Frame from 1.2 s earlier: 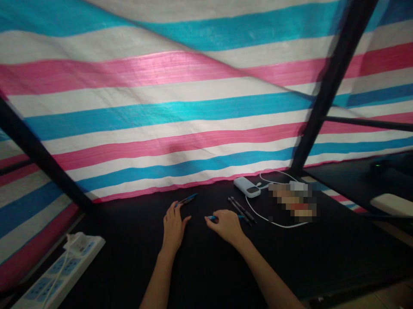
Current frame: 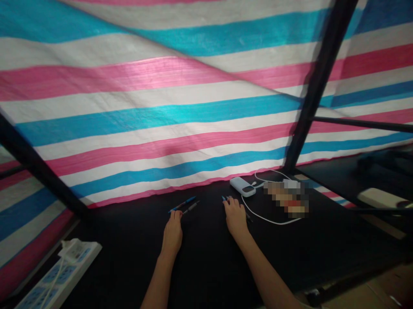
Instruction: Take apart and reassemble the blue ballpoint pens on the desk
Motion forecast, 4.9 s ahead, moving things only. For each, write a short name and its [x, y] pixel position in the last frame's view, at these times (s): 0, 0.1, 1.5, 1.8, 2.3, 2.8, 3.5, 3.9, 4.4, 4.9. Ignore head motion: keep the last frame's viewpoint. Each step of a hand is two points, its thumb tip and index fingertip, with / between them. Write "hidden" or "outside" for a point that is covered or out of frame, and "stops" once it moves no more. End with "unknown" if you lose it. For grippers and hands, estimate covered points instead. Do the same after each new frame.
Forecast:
dark gray ballpoint pen: [187, 210] [188, 210] [197, 224] [198, 224] [198, 223] [198, 223] [197, 221] [198, 219] [198, 218] [199, 222]
left hand: [179, 218]/[184, 216] [181, 217]/[185, 216] [192, 224]/[191, 229] [193, 224]/[192, 229] [193, 224]/[192, 229] [194, 224]/[192, 229] [191, 222]/[190, 228] [190, 221]/[189, 227] [191, 221]/[190, 227] [194, 223]/[193, 229]
right hand: [229, 208]/[223, 203] [230, 207]/[224, 203] [205, 218]/[204, 226] [204, 219]/[203, 223] [204, 225]/[204, 222] [204, 226]/[203, 220] [208, 219]/[205, 219] [210, 215]/[206, 215] [210, 214]/[206, 215] [206, 224]/[200, 211]

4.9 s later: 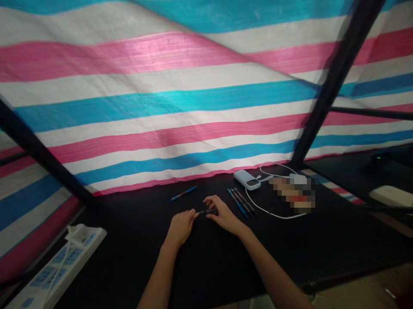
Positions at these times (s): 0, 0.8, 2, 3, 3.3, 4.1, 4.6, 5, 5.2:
dark gray ballpoint pen: [202, 213] [202, 213] [199, 208] [202, 211] [204, 214] [225, 206] [226, 201] [226, 204] [232, 201]
blue ballpoint pen: [184, 193] [184, 193] [184, 193] [184, 193] [184, 193] [184, 193] [175, 203] [178, 200] [186, 200]
left hand: [197, 214]/[195, 220] [197, 214]/[195, 220] [194, 210]/[195, 205] [196, 212]/[200, 214] [197, 216]/[201, 218] [179, 207]/[179, 200] [171, 208]/[170, 209] [173, 207]/[175, 205] [183, 205]/[186, 202]
right hand: [209, 215]/[204, 203] [208, 210]/[207, 211] [208, 207]/[207, 211] [210, 207]/[208, 211] [212, 208]/[210, 213] [212, 204]/[219, 210] [211, 204]/[216, 202] [229, 203]/[219, 194] [232, 200]/[226, 194]

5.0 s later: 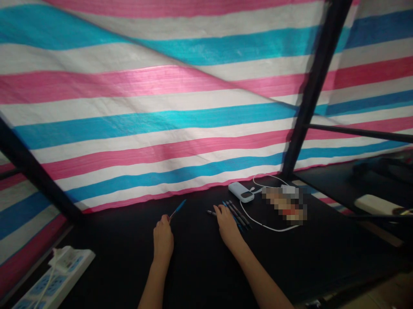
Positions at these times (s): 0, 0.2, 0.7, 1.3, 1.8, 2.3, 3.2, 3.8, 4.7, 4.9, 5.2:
dark gray ballpoint pen: [221, 218] [227, 215] [225, 215] [223, 215] [223, 215] [230, 213] stops
blue ballpoint pen: [173, 215] [181, 215] [191, 222] [195, 230] [192, 228] [190, 230] [194, 230] [195, 230] [194, 230] [193, 226] [185, 220]
left hand: [167, 223]/[170, 221] [178, 221]/[181, 217] [186, 225]/[186, 227] [191, 229]/[190, 236] [189, 228]/[188, 233] [188, 228]/[186, 234] [190, 229]/[189, 235] [191, 230]/[189, 236] [191, 230]/[190, 236] [187, 227]/[186, 233] [180, 221]/[181, 231]
right hand: [224, 217]/[214, 207] [227, 213]/[220, 207] [218, 208]/[214, 203] [202, 229]/[201, 231] [204, 221]/[201, 216] [230, 220]/[220, 214] [203, 225]/[200, 221] [202, 231]/[198, 222] [201, 229]/[197, 228] [207, 222]/[203, 223] [212, 212]/[209, 212]

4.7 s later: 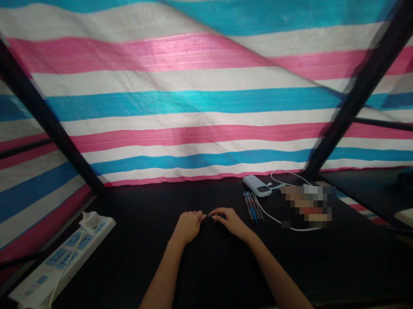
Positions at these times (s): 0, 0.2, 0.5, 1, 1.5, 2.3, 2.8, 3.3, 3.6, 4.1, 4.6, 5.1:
blue ballpoint pen: [207, 215] [206, 211] [198, 205] [206, 207] [209, 215] [209, 214] [209, 214] [209, 214] [209, 214] [209, 214] stops
left hand: [204, 215]/[201, 221] [200, 211]/[198, 217] [194, 205]/[193, 214] [199, 208]/[199, 217] [205, 215]/[203, 221] [204, 214]/[202, 220] [204, 214]/[202, 220] [204, 214]/[202, 220] [204, 214]/[202, 220] [204, 214]/[202, 220] [206, 214]/[206, 208] [200, 213]/[202, 210]
right hand: [214, 216]/[209, 214] [220, 210]/[216, 211] [227, 201]/[223, 201] [222, 205]/[218, 206] [216, 216]/[210, 211] [217, 211]/[213, 208] [216, 215]/[215, 210] [217, 212]/[214, 207] [217, 210]/[213, 212] [215, 214]/[214, 212] [216, 210]/[214, 215] [219, 212]/[216, 215]

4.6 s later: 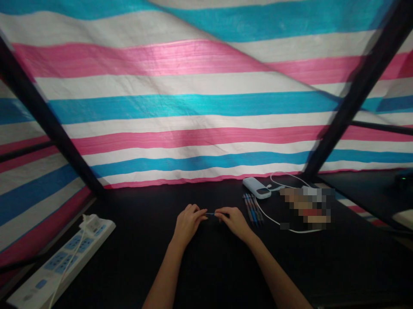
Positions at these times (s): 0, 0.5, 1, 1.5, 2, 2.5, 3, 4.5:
blue ballpoint pen: [210, 214] [212, 213] [218, 213] [237, 208] [239, 212] [237, 213] [234, 205] [233, 212]
left hand: [206, 216]/[207, 210] [201, 215]/[203, 212] [204, 217]/[206, 207] [199, 212]/[199, 213] stops
right hand: [217, 212]/[215, 217] [220, 214]/[217, 217] [208, 216]/[210, 211] [223, 204]/[230, 211] [225, 205]/[229, 213] [223, 207]/[228, 215] [229, 207]/[227, 197] [225, 212]/[221, 211]

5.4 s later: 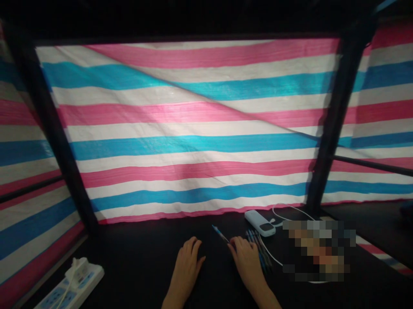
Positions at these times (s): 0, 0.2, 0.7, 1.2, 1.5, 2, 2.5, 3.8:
blue ballpoint pen: [226, 240] [214, 255] [209, 259] [207, 258] [208, 259] [207, 260] [208, 260] [208, 251]
left hand: [201, 256]/[202, 244] [203, 259]/[209, 248] [202, 259]/[204, 263] [201, 259]/[203, 262] [201, 260]/[203, 264] [201, 261]/[203, 266] [202, 260]/[203, 265] [196, 254]/[198, 262]
right hand: [232, 245]/[231, 248] [218, 254]/[215, 257] [216, 258]/[215, 265] [217, 260]/[215, 255] [217, 262]/[214, 257] [218, 254]/[213, 257] [217, 264]/[214, 258] [227, 250]/[221, 250]

